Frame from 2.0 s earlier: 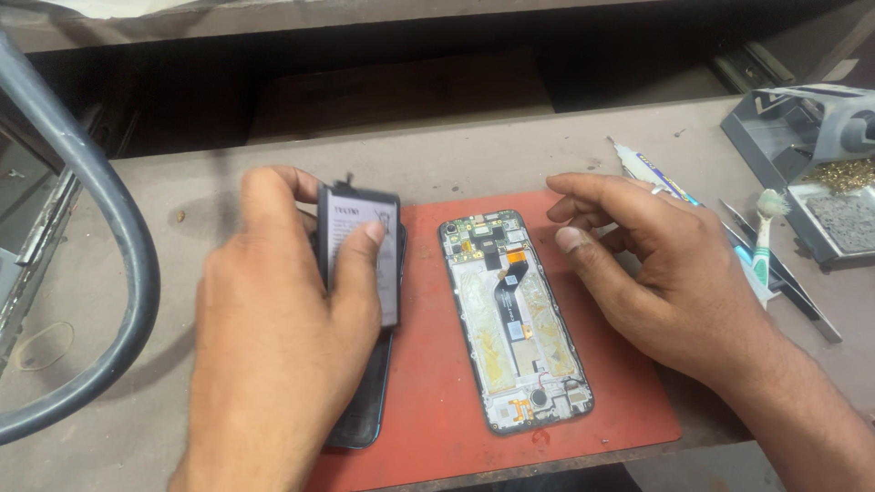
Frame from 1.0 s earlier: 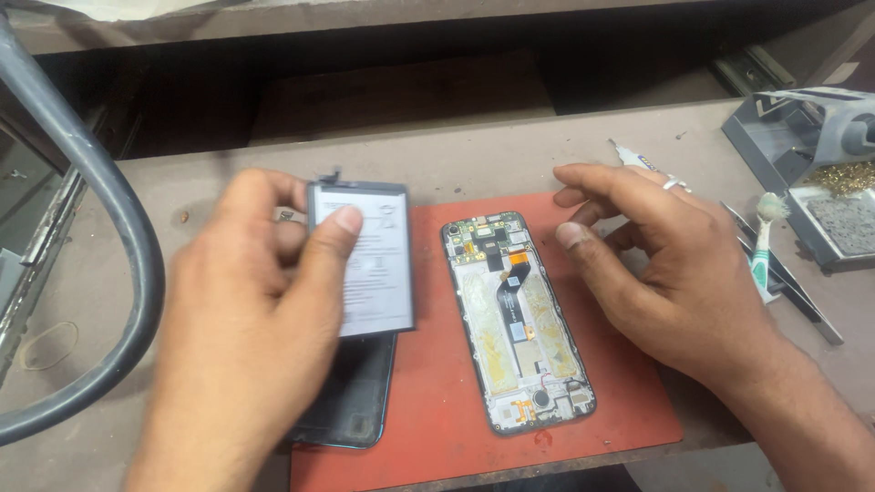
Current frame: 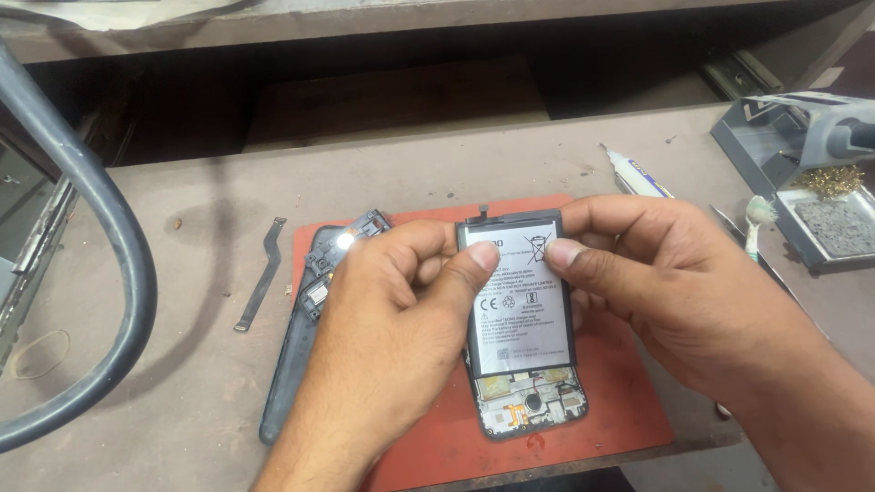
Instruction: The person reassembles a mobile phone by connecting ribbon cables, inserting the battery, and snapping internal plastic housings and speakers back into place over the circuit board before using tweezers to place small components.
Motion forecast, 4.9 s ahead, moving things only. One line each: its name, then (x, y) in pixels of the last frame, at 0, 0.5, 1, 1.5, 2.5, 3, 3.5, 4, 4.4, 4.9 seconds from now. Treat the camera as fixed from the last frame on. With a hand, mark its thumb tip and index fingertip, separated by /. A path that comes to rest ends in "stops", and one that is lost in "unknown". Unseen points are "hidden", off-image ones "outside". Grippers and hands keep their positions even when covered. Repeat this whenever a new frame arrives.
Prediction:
phone battery with white label: (517, 294) (526, 287) (526, 276) (527, 249) (562, 282) (515, 316) (514, 321) (513, 321) (514, 318) (513, 312)
left hand: (479, 252)/(498, 281) (500, 258)/(500, 307) (510, 281)/(512, 314) (521, 299)/(526, 291) (467, 354)/(447, 307) (466, 371)/(439, 305) (467, 375)/(438, 299) (466, 373)/(442, 306) (508, 393)/(545, 369) (541, 417)/(538, 384)
right hand: (562, 253)/(530, 251) (568, 245)/(543, 248) (560, 252)/(541, 247) (570, 237)/(550, 235) (599, 267)/(588, 216) (549, 292)/(531, 252) (527, 294)/(522, 254) (533, 300)/(524, 254) (529, 292)/(523, 258) (543, 284)/(520, 244)

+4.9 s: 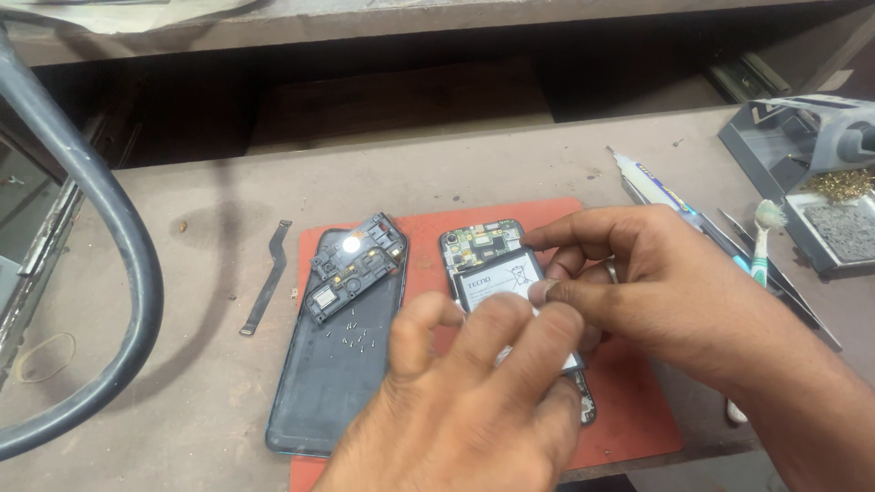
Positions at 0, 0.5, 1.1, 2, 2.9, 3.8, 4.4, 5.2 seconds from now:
left hand: (549, 425)/(546, 391) (569, 419)/(552, 383) (571, 413)/(549, 412) (503, 367)/(462, 316) (502, 366)/(471, 318) (491, 329)/(459, 289) (496, 336)/(462, 292) (498, 335)/(462, 290)
right hand: (549, 289)/(525, 248) (539, 297)/(526, 254) (546, 301)/(535, 261) (535, 305)/(526, 265) (541, 308)/(554, 275) (534, 311)/(525, 259) (518, 277)/(483, 260) (515, 293)/(485, 278)

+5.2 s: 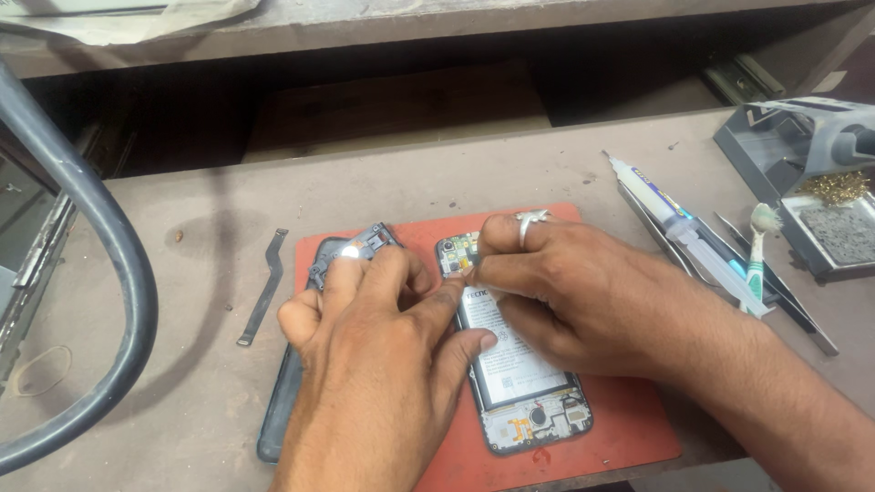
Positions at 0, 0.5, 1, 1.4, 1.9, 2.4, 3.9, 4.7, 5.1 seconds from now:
small black speaker housing: hidden hidden hidden hidden hidden hidden (349, 296) (294, 251) (332, 262)
left hand: (492, 346)/(456, 301) (492, 343)/(459, 303) (488, 343)/(457, 297) (483, 333)/(459, 299) (494, 333)/(473, 290) (487, 327)/(472, 291) (353, 314)/(337, 277) (274, 259)/(265, 258) (300, 280)/(327, 234)
right hand: (508, 304)/(479, 289) (512, 305)/(477, 286) (538, 279)/(505, 260) (565, 287)/(531, 265) (556, 299)/(520, 278) (552, 293)/(519, 272) (571, 246)/(540, 229) (565, 241)/(543, 223) (563, 243)/(540, 225)

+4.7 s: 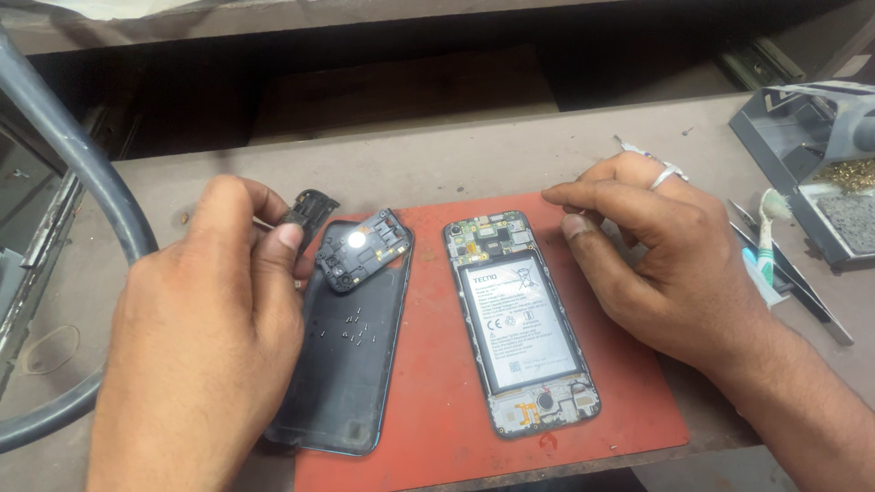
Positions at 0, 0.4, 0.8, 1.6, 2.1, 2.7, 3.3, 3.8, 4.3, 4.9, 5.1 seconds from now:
small black speaker housing: (301, 230) (340, 240) (403, 249) (520, 261) (556, 277) (534, 290) (532, 306) (537, 338) (547, 401) stops
left hand: (281, 238)/(272, 237) (308, 259)/(335, 212) (390, 270)/(363, 249) (484, 276)/(473, 259) (528, 275)/(528, 234) (513, 327)/(522, 247) (535, 309)/(526, 280) (519, 349)/(520, 324) (528, 440)/(527, 393) stops
right hand: (579, 221)/(556, 203) (577, 223)/(554, 205) (565, 234)/(549, 206) (555, 268)/(542, 243) (572, 299)/(571, 266) (592, 304)/(587, 226) (583, 350)/(593, 300) (596, 363)/(586, 320) (611, 419)/(592, 391) (609, 441)/(597, 396) (619, 410)/(610, 385)

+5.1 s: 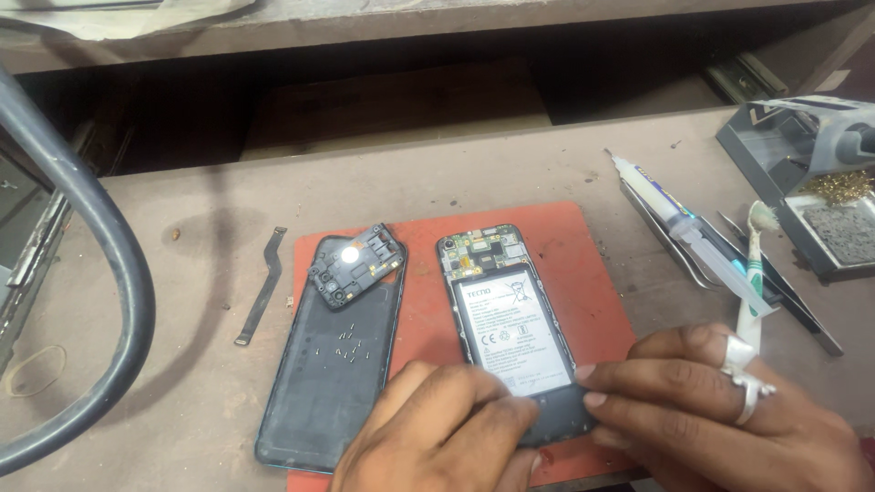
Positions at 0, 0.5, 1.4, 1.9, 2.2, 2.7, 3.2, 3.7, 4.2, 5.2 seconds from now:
left hand: (527, 463)/(524, 408) (532, 456)/(521, 416) (521, 457)/(512, 420) (518, 463)/(511, 412) (513, 465)/(501, 409) (499, 447)/(494, 411) (512, 451)/(513, 437) (516, 444)/(513, 434) (514, 449)/(510, 446) (522, 457)/(519, 430)
right hand: (617, 424)/(608, 399) (605, 453)/(594, 411) (591, 464)/(579, 414) (609, 452)/(586, 406) (614, 459)/(584, 413) (606, 463)/(580, 421) (614, 460)/(585, 418) (611, 446)/(595, 423) (608, 454)/(590, 427) (605, 449)/(593, 422)

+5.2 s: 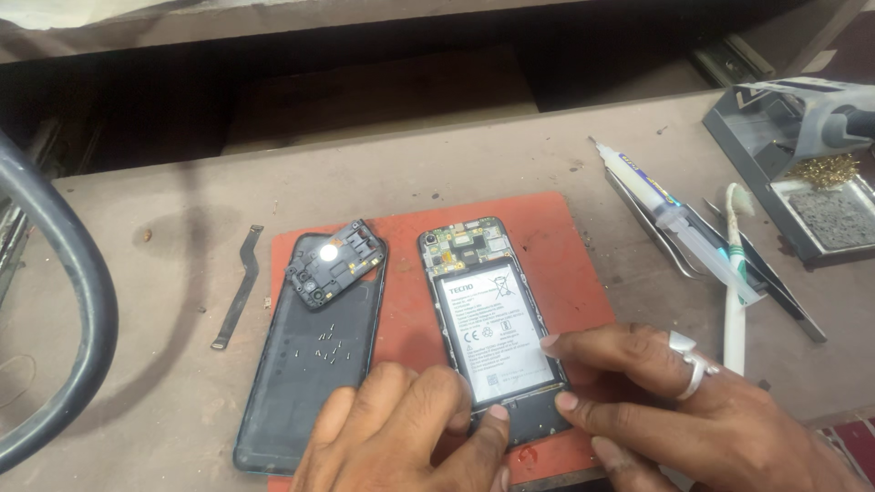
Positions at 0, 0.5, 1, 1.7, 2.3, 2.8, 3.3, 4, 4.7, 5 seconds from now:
small black speaker housing: (522, 418) (521, 420) (520, 398) (519, 395) (519, 390) (527, 398) (525, 398) (521, 400) (515, 392) (516, 389)
left hand: (507, 456)/(504, 428) (493, 440)/(497, 429) (494, 433)/(495, 405) (487, 432)/(492, 395) (484, 438)/(490, 394) (501, 414)/(493, 401) (503, 402)/(469, 379) (514, 449)/(508, 410) (489, 430)/(497, 390) (492, 427)/(490, 388)
right hand: (589, 445)/(577, 418) (578, 451)/(572, 422) (577, 427)/(568, 407) (570, 420)/(567, 382) (577, 415)/(568, 380) (583, 415)/(568, 382) (578, 425)/(564, 386) (580, 428)/(565, 401) (575, 425)/(559, 393) (571, 419)/(557, 387)

